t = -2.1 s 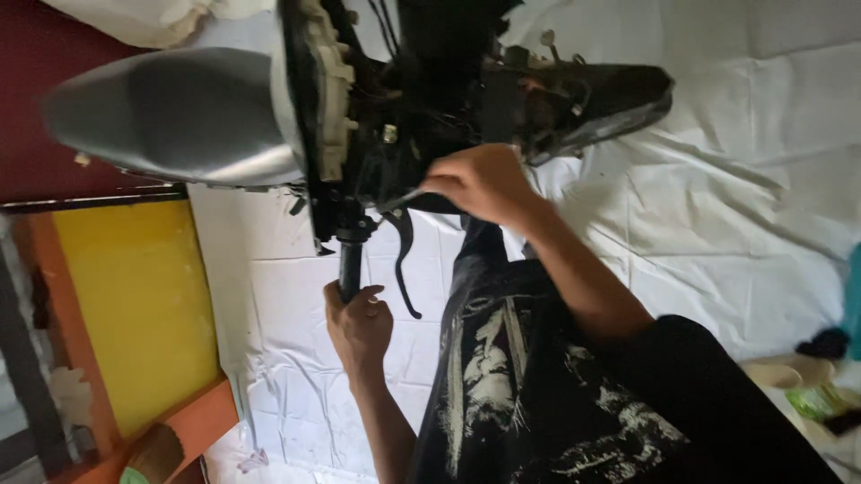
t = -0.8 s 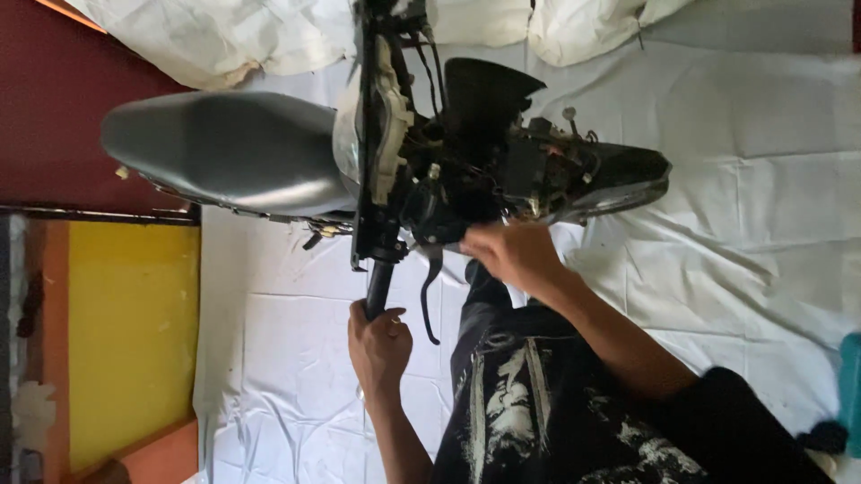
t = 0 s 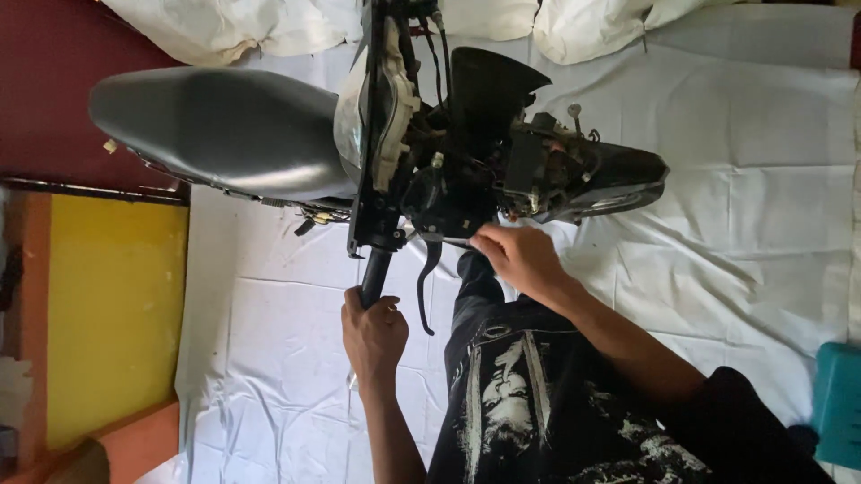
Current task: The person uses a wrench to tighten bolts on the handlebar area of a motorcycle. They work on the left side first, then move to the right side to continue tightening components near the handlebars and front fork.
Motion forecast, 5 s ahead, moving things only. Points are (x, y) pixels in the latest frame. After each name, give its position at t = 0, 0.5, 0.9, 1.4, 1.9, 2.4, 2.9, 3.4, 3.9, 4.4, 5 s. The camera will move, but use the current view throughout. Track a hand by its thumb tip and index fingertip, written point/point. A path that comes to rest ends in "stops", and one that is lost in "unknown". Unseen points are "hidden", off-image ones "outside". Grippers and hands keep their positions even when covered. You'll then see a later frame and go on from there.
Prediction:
slim pale-handled tool with a dark head: (453, 241) (454, 245) (449, 273) (439, 258) (430, 287) (444, 282) (440, 271) (455, 261) (448, 277) (443, 311) (439, 322)
right hand: (478, 244)/(479, 244) (475, 250)/(479, 253) (466, 286)/(458, 283) (464, 261)/(461, 265) (452, 294)/(455, 295) (456, 293)/(458, 292) (462, 278)/(467, 279) (473, 265)/(477, 269) (467, 289)/(470, 286) (463, 307)/(453, 310) (456, 313)/(459, 317)

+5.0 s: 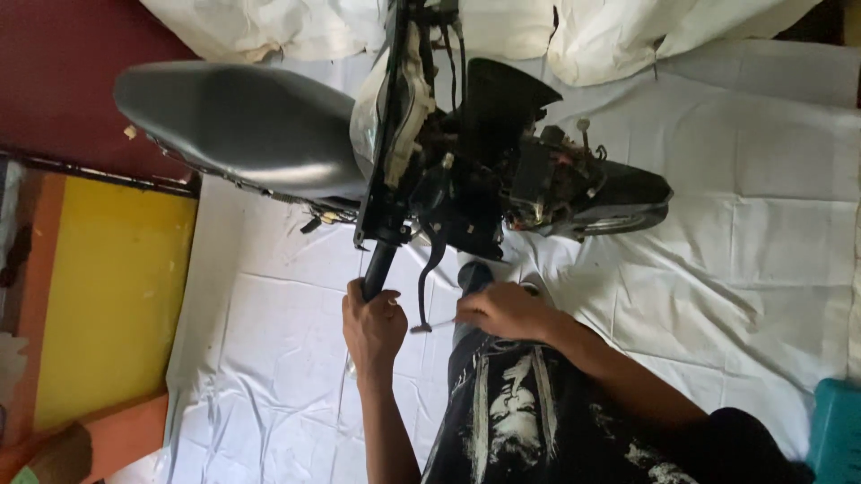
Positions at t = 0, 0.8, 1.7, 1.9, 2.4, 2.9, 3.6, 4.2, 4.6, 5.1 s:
slim pale-handled tool with a dark head: (443, 324) (453, 294) (455, 293) (451, 274) (442, 306) (452, 289) (456, 288) (459, 275) (465, 258) (459, 271)
right hand: (460, 315)/(462, 320) (466, 306)/(468, 304) (468, 307)/(471, 310) (474, 278)/(473, 282) (468, 310)/(467, 309) (475, 301)/(468, 299) (474, 293)/(472, 292) (481, 286)/(478, 285) (484, 269)/(481, 265) (475, 278)/(474, 275)

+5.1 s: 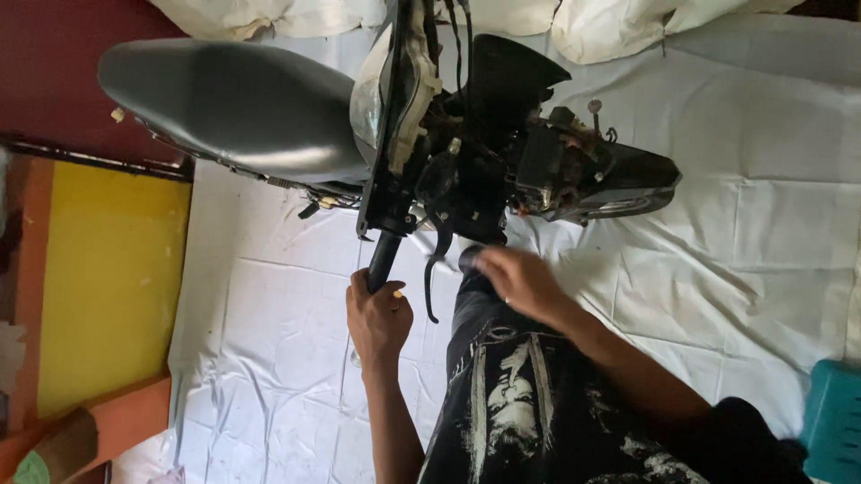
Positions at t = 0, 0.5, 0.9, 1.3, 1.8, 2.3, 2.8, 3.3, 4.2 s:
right hand: (479, 265)/(478, 262) (484, 273)/(476, 270) (485, 264)/(482, 260) (486, 259)/(484, 254) (481, 274)/(477, 274) (483, 272)/(474, 268) (481, 268)/(478, 263) (487, 249)/(484, 246) (475, 259)/(465, 259)

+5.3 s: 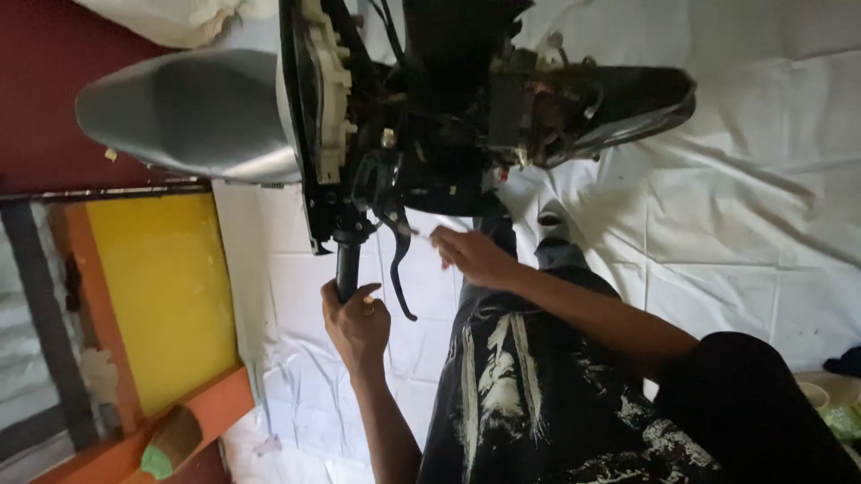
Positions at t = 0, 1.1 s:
slim pale-handled tool with a dark head: (418, 235) (413, 261)
right hand: (439, 243)/(434, 250) (441, 272)/(430, 264)

